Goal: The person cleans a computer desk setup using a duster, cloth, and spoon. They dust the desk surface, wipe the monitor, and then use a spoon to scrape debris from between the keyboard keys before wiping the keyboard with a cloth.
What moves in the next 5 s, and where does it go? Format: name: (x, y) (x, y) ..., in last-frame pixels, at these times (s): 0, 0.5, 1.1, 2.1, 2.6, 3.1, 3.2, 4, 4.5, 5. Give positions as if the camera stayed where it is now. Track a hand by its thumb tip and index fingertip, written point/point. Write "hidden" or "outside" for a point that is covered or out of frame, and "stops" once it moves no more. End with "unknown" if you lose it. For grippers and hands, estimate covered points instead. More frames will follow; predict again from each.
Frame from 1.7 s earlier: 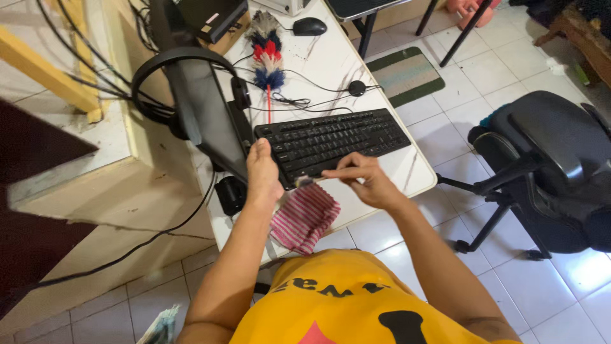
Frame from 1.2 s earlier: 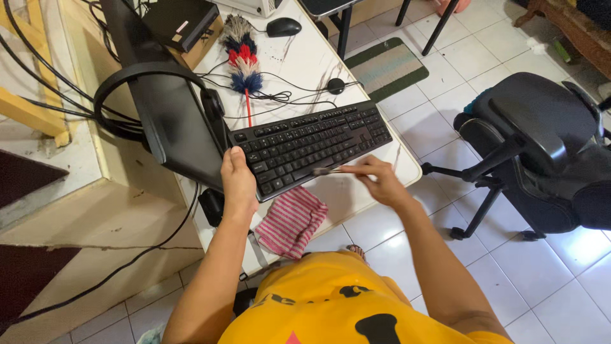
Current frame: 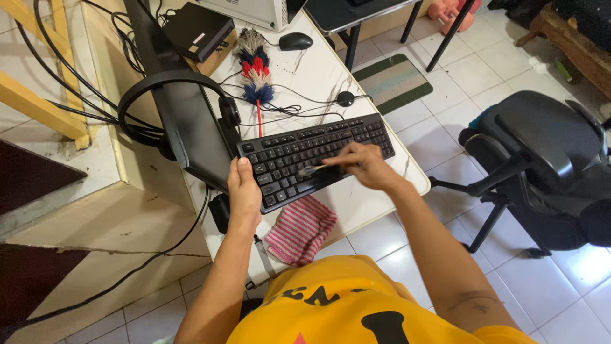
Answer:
small cleaning brush: (323, 166) (338, 160) (331, 156) (325, 139) (341, 129) (323, 132) (328, 145) (340, 133) (344, 137) (353, 138)
left hand: (242, 160)/(254, 154) (241, 161)/(253, 156) (245, 163)/(257, 158) (245, 165)/(258, 160) (244, 169)/(256, 163) (245, 171)/(254, 163) (244, 170)/(255, 162) (246, 173)/(258, 169) (241, 171)/(248, 163) (240, 172)/(250, 165)
right hand: (351, 169)/(334, 163) (354, 167)/(339, 157) (349, 162)/(337, 152) (348, 146)/(334, 137) (348, 140)/(336, 126) (343, 161)/(332, 140) (342, 165)/(330, 143) (353, 161)/(346, 140) (355, 156)/(348, 136) (362, 156)/(355, 136)

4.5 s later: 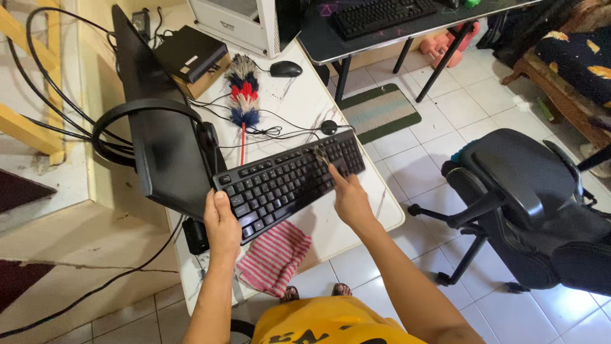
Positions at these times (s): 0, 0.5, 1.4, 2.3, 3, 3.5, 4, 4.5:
small cleaning brush: (327, 163) (338, 164) (336, 179) (323, 162) (325, 197) (313, 185) (326, 183) (324, 193)
right hand: (337, 182)/(331, 163) (345, 182)/(340, 162) (349, 203)/(341, 182) (336, 194)/(331, 172) (331, 214)/(325, 192) (324, 215)/(318, 192) (341, 222)/(337, 198) (338, 224)/(332, 201)

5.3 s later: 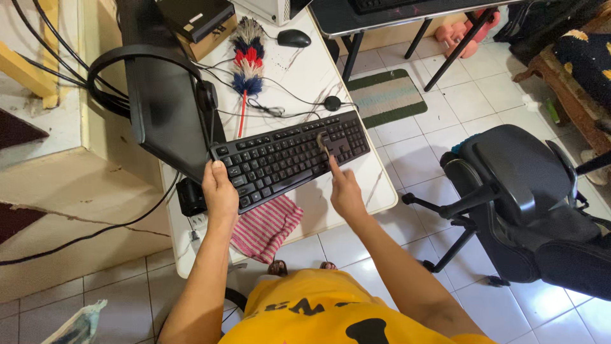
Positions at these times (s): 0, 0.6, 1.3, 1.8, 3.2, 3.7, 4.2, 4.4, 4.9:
black wired keyboard: (292, 159) (295, 160) (294, 159) (292, 161) (288, 159) (299, 166) (309, 170) (309, 174) (302, 170)
small cleaning brush: (327, 153) (347, 172) (340, 141) (344, 140) (354, 128) (352, 160) (354, 171) (352, 168) (362, 147)
left hand: (216, 163)/(227, 156) (217, 163)/(228, 158) (218, 165)/(229, 160) (214, 170)/(223, 162) (209, 169)/(217, 160) (229, 177)/(230, 164) (312, 135)/(305, 141) (311, 133)/(311, 140) (307, 124)/(304, 133)
right hand: (337, 186)/(335, 163) (355, 196)/(350, 174) (348, 171)/(345, 150) (355, 164)/(352, 145) (369, 139)/(356, 131) (349, 168)/(342, 173) (344, 172)/(339, 181) (344, 172)/(342, 174) (363, 160)/(356, 161)

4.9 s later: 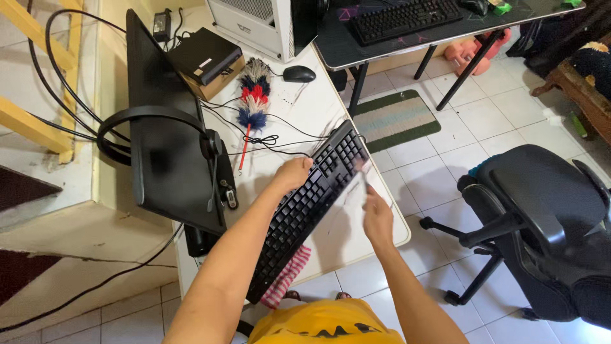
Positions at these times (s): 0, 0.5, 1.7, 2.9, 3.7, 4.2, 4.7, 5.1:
small cleaning brush: (366, 182) (320, 159) (348, 168) (358, 147) (349, 129) (360, 136) (368, 129) (359, 127)
left hand: (310, 158)/(308, 166) (307, 150)/(301, 158) (298, 151)/(298, 161) (297, 151)/(297, 161) (290, 152)/(292, 162) stops
right hand: (367, 195)/(361, 195) (325, 179)/(327, 157) (355, 177)/(349, 162) (368, 162)/(361, 149) (367, 143)/(360, 131) (375, 154)/(370, 141) (382, 143)/(376, 131) (372, 141)/(364, 129)

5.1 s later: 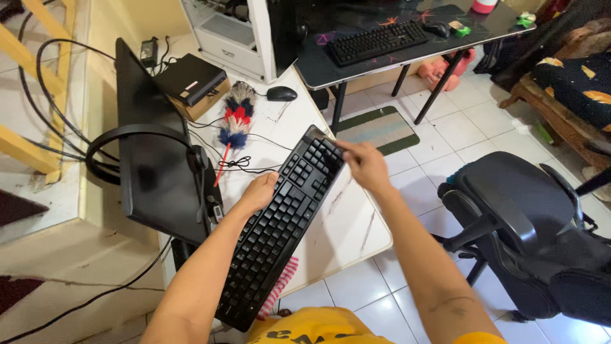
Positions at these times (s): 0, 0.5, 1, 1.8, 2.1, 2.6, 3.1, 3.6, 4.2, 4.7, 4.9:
black wired keyboard: (284, 218) (286, 217) (288, 218) (286, 216) (286, 216) (289, 211) (288, 211) (287, 214) (286, 214) (287, 190) (288, 183)
small cleaning brush: (337, 144) (332, 154) (329, 160) (355, 192) (337, 176) (339, 208) (348, 179) (342, 176) (351, 142) (337, 186) (329, 223)
left hand: (274, 173)/(277, 181) (277, 172)/(278, 184) (279, 171)/(280, 181) (275, 170)/(279, 179) (275, 167)/(281, 177) (276, 164)/(281, 170) (276, 165)/(280, 175) (276, 166)/(279, 176) (276, 167)/(280, 178) (272, 146)/(276, 155) (271, 138)/(275, 147)
right hand: (350, 157)/(342, 145) (347, 170)/(343, 158) (344, 175)/(339, 164) (364, 200)/(359, 188) (351, 189)/(346, 176) (352, 221)/(347, 208) (356, 196)/(350, 190) (350, 195)/(343, 184) (361, 161)/(357, 148) (346, 205)/(342, 193) (341, 245)/(334, 229)

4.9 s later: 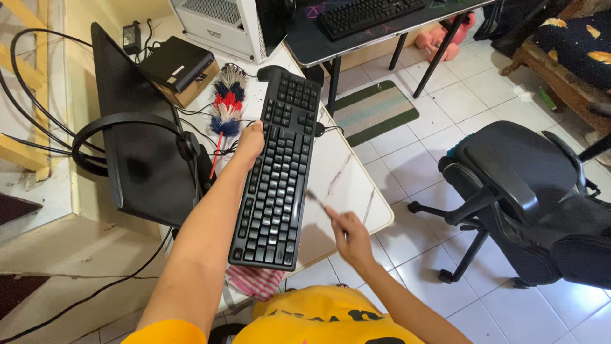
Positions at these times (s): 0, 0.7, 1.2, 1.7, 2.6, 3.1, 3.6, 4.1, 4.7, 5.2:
black wired keyboard: (278, 167) (278, 152) (292, 192) (268, 163) (278, 86) (257, 109) (212, 162) (214, 170) (242, 180) (272, 222)
small cleaning brush: (322, 205) (351, 202) (321, 214) (358, 199) (247, 239) (366, 158) (299, 161) (235, 163) (384, 129) hidden
pink striped cloth: (255, 280) (255, 280) (255, 280) (255, 280) (245, 248) (354, 169) (330, 168) (248, 137) (368, 130) (356, 118)
left hand: (257, 121)/(262, 131) (254, 112)/(254, 124) (272, 144)/(270, 152) (238, 119)/(240, 129) (214, 76)/(229, 72) (195, 68)/(214, 72) (208, 114)/(198, 122) (199, 104)/(190, 115) (220, 129)/(220, 141) (245, 182)/(255, 187)
right hand: (335, 226)/(327, 211) (340, 201)/(343, 189) (320, 223)/(310, 214) (363, 213)/(355, 207) (253, 286)/(247, 250) (370, 160)/(364, 167) (312, 208)/(301, 207) (246, 184)/(237, 176) (372, 154)/(365, 147) (341, 135)/(328, 140)

